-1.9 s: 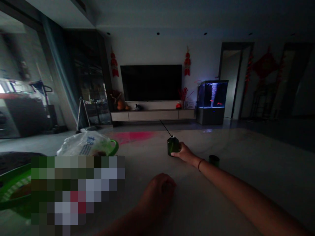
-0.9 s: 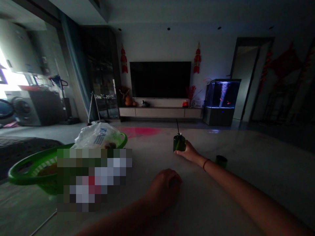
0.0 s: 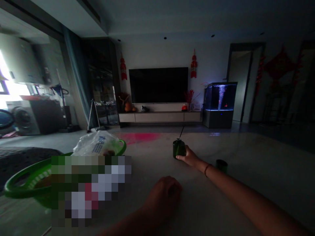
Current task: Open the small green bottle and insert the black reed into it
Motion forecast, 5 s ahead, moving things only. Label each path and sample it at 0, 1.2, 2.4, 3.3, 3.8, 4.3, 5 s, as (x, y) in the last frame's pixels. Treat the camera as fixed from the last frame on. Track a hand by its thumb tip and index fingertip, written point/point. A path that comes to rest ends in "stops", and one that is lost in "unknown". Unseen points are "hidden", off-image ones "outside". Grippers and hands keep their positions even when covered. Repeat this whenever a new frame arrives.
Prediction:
left hand: (177, 192)/(181, 193) (178, 189)/(181, 187) (178, 189)/(180, 186) (176, 186)/(181, 185) (178, 190)/(181, 188) (177, 190)/(181, 189) (166, 175)/(169, 156)
right hand: (177, 157)/(180, 148) (177, 156)/(181, 148) (177, 159)/(180, 147) (178, 159)/(181, 148) (177, 159)/(181, 150) (178, 159)/(181, 151) (193, 161)/(197, 143)

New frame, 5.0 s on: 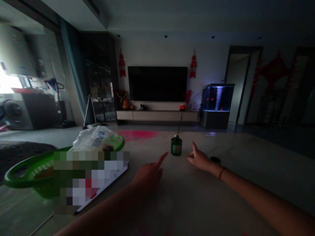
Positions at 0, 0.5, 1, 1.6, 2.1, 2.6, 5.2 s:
black reed with white wick: (179, 127) (179, 127) (179, 127) (174, 129) (185, 120) (200, 150) (204, 165)
left hand: (163, 170)/(166, 153) (156, 171)/(159, 151) (155, 171)/(159, 170) stops
right hand: (188, 158)/(193, 141) (197, 168)/(179, 153) (183, 151)/(184, 140) (173, 137)/(173, 137) (184, 120)/(182, 121) (195, 148)/(195, 147) (200, 154)/(199, 148)

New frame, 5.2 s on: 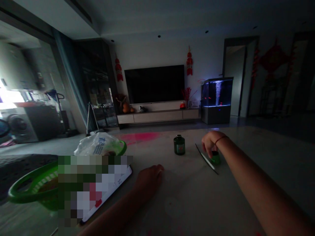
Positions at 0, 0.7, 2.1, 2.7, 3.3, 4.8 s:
small green bottle: (179, 146) (179, 146) (179, 146) (178, 152) (171, 172) (170, 167)
green bottle cap: (215, 157) hidden (178, 133) (177, 138) (170, 155) (171, 151)
left hand: (161, 173)/(163, 171) (161, 173)/(164, 172) (160, 173)/(164, 172) (161, 173)/(164, 172) (178, 188)/(172, 171) (176, 181)/(168, 166)

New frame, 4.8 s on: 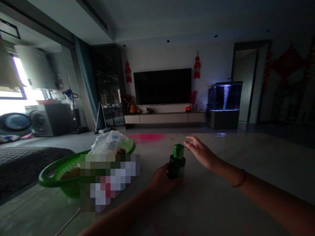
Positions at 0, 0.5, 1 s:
right hand: (185, 142)/(183, 139) (187, 141)/(184, 141) (182, 148)/(182, 142)

